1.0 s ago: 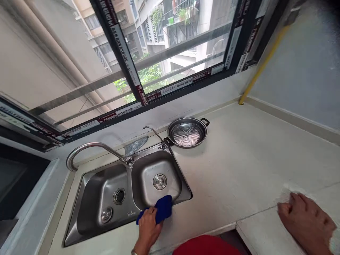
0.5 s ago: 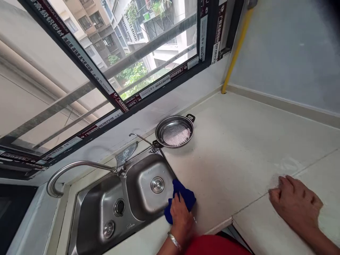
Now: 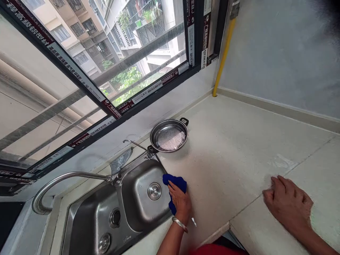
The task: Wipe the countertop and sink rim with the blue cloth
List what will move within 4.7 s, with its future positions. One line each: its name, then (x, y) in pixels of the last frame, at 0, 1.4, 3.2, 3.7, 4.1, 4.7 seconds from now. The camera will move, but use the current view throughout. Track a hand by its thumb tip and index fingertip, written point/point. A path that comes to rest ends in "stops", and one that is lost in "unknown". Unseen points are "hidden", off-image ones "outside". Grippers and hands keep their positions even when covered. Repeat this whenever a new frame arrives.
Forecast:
blue cloth: hidden (161, 160) (176, 182) (180, 193) (181, 195) (177, 184)

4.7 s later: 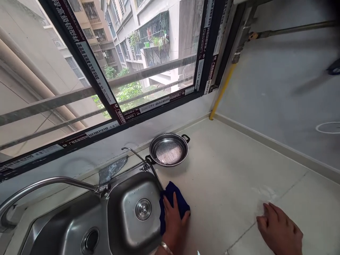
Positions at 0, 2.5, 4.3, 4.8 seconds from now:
blue cloth: (173, 203) (169, 205) (101, 254) (107, 214)
left hand: (186, 213)/(172, 195) (175, 217)/(165, 201) (109, 251)/(97, 244) (110, 217)/(100, 215)

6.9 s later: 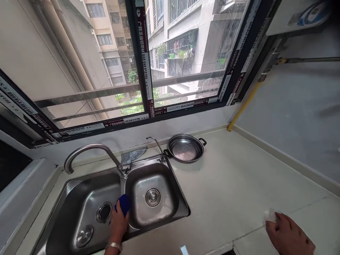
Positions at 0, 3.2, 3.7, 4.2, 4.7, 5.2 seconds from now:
blue cloth: (123, 205) (120, 196) (117, 183) (116, 173) (122, 191) (121, 217)
left hand: (126, 210)/(118, 202) (123, 199)/(115, 198) (117, 183)/(116, 183) (118, 176)/(114, 172) (123, 196)/(120, 188) (121, 225)/(124, 209)

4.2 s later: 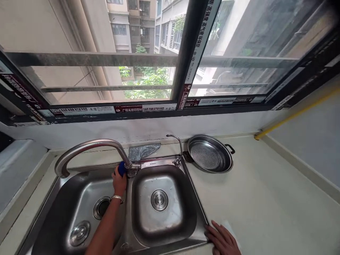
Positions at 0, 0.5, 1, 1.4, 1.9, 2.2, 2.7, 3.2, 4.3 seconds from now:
blue cloth: (121, 169) (127, 193) (126, 226) outside outside (195, 254) outside outside outside
left hand: (123, 172)/(118, 166) (128, 200)/(126, 188) (125, 237)/(129, 216) outside/(125, 247) outside outside/(201, 244) outside outside outside/(253, 250)

